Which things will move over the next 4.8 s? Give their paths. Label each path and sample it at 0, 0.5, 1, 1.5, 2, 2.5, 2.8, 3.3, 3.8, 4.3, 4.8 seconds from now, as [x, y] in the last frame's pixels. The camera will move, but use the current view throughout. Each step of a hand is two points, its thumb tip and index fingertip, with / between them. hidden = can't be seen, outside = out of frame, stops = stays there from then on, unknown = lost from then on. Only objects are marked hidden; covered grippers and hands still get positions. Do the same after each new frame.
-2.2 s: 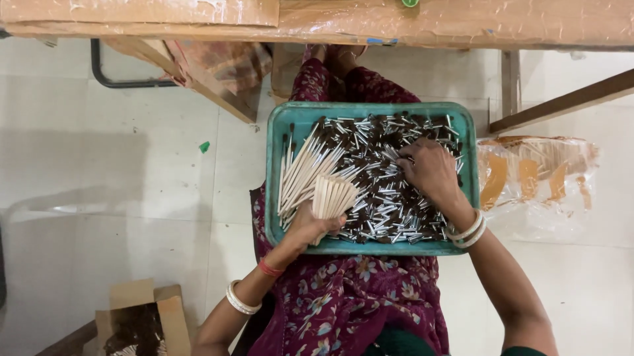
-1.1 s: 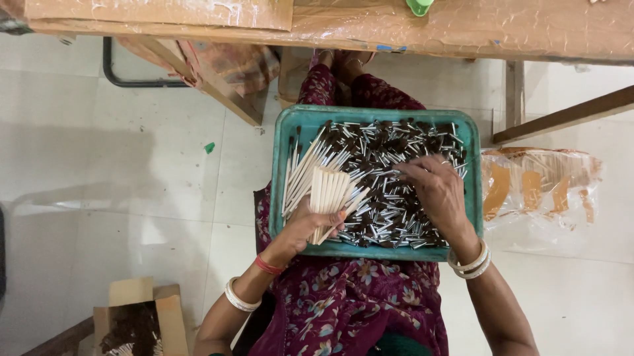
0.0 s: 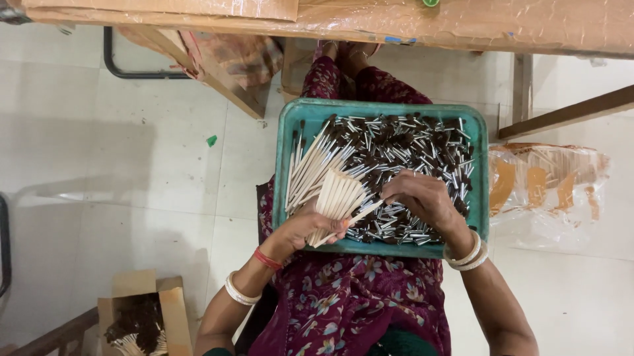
bundle of wooden brush handles: [338, 200] [346, 203] [331, 192] [344, 201] [347, 208] [338, 200] [334, 197] [334, 196] [335, 198] [334, 194] [321, 180]
brush head with metal ferrule: hidden hidden hidden hidden hidden hidden [404, 170] [387, 171] [391, 176] [382, 184] [364, 183]
left hand: [348, 225]/[350, 208] [329, 217]/[332, 200] [347, 209]/[341, 200] [358, 226]/[352, 213] [336, 220]/[340, 200] [345, 220]/[346, 212] [342, 220]/[338, 205] [353, 216]/[352, 208] [352, 216]/[353, 211] [351, 216]/[349, 203] [339, 196]/[334, 181]
right hand: [388, 195]/[383, 193] [374, 186]/[373, 182] [399, 193]/[397, 188] [389, 186]/[386, 183] [374, 192]/[370, 189] [407, 165]/[406, 161] [405, 170]/[403, 169] [392, 180]/[385, 166] [393, 177]/[391, 167] [386, 181]/[388, 182] [370, 177]/[367, 173]

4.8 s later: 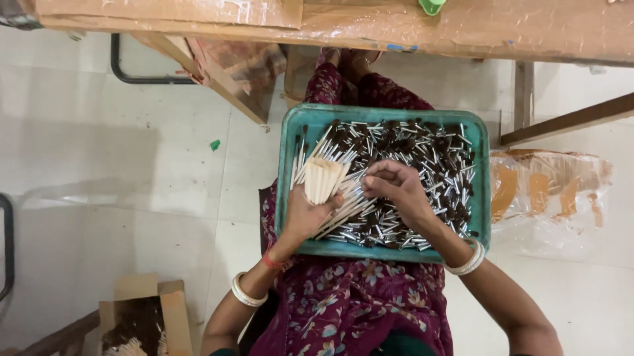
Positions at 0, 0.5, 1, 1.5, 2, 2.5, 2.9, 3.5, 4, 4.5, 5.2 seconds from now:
bundle of wooden brush handles: [322, 181] [330, 185] [343, 203] [343, 201] [347, 205] [321, 175] [326, 184] [330, 191] [332, 190] [333, 195] [339, 195]
brush head with metal ferrule: hidden hidden hidden [395, 178] [382, 187] hidden hidden hidden hidden hidden hidden
brush head with metal ferrule: hidden hidden hidden hidden hidden hidden [381, 153] [382, 173] [387, 174] hidden hidden
left hand: [340, 197]/[335, 183] [336, 197]/[337, 177] [348, 225]/[351, 210] [354, 222]/[351, 212] [334, 217]/[337, 199] [336, 193]/[330, 181] [343, 198]/[341, 190] [346, 208]/[347, 200] [349, 210]/[348, 202] [333, 205]/[334, 190] [353, 212]/[352, 209]
right hand: [371, 179]/[368, 174] [380, 172]/[378, 160] [409, 205]/[401, 199] [404, 176]/[400, 169] [385, 184]/[380, 182] [380, 126]/[383, 122] [389, 151]/[384, 145] [386, 169]/[382, 164] [385, 170]/[383, 167] [385, 166]/[381, 160] [405, 168]/[399, 162]

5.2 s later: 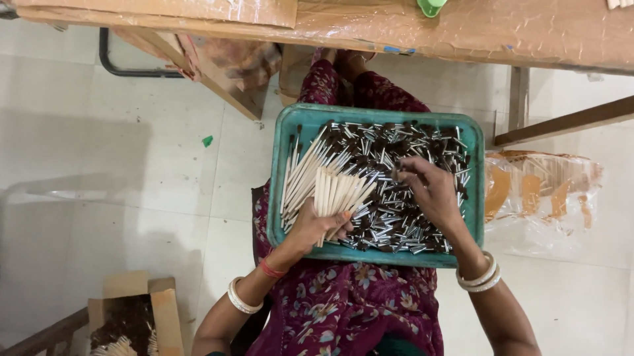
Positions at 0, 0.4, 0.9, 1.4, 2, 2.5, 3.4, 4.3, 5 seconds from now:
bundle of wooden brush handles: [336, 197] [335, 198] [338, 201] [340, 205] [325, 197] [333, 203] [346, 218] [334, 198] [337, 205]
brush head with metal ferrule: [398, 172] [395, 175] [396, 186] [401, 191] hidden hidden hidden hidden hidden
brush head with metal ferrule: hidden hidden hidden hidden [391, 187] [393, 187] [380, 194] hidden hidden
brush head with metal ferrule: hidden hidden hidden hidden hidden hidden hidden [411, 165] [388, 189]
left hand: [350, 215]/[349, 211] [349, 214]/[350, 215] [352, 218]/[352, 215] [352, 224]/[354, 222] [322, 210]/[321, 191] [345, 222]/[345, 208] [336, 227]/[337, 212] [350, 215]/[346, 207] [350, 220]/[353, 214]
right hand: [403, 171]/[397, 165] [397, 182]/[394, 174] [399, 184]/[401, 176] [399, 191]/[402, 188] [397, 186]/[397, 177] [394, 185]/[386, 184] [387, 188]/[380, 187] [414, 165]/[409, 159] [393, 187]/[392, 181]

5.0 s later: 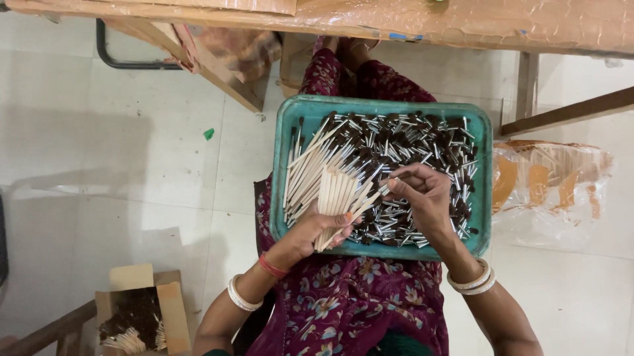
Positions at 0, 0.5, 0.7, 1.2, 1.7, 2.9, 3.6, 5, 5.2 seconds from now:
bundle of wooden brush handles: [338, 199] [342, 205] [340, 204] [337, 202] [335, 198] [334, 198] [332, 190] [320, 181] [339, 197]
brush head with metal ferrule: [389, 182] [381, 187] [372, 178] hidden hidden hidden hidden hidden hidden
brush head with metal ferrule: hidden hidden hidden [388, 184] [368, 180] hidden hidden hidden hidden
left hand: [351, 214]/[354, 207] [347, 220]/[347, 209] [333, 218]/[337, 199] [350, 218]/[352, 214] [331, 206]/[332, 189] [346, 215]/[349, 208] [341, 214]/[346, 207] [334, 193]/[337, 192] [350, 210]/[347, 205]
right hand: [394, 180]/[393, 173] [386, 185]/[385, 184] [381, 184]/[378, 174] [394, 176]/[392, 173] [379, 170]/[375, 167] [386, 177]/[386, 166] [380, 181]/[383, 179] [372, 211]/[368, 203] [379, 211]/[369, 201]

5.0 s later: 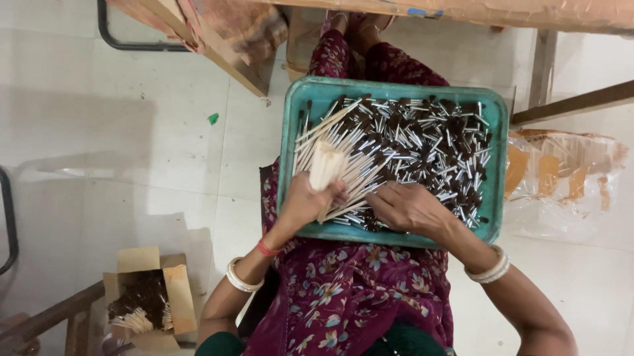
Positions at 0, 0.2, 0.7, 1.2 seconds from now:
bundle of wooden brush handles: [326, 169] [345, 186] stops
brush head with metal ferrule: hidden hidden [396, 160] [394, 173]
left hand: [340, 182]/[343, 181] [356, 199]/[353, 194] [360, 204]/[362, 198] [360, 208]/[362, 199]
right hand: [379, 201]/[374, 193] [386, 200]/[376, 190] [407, 166]/[404, 157] [399, 169]/[405, 160]

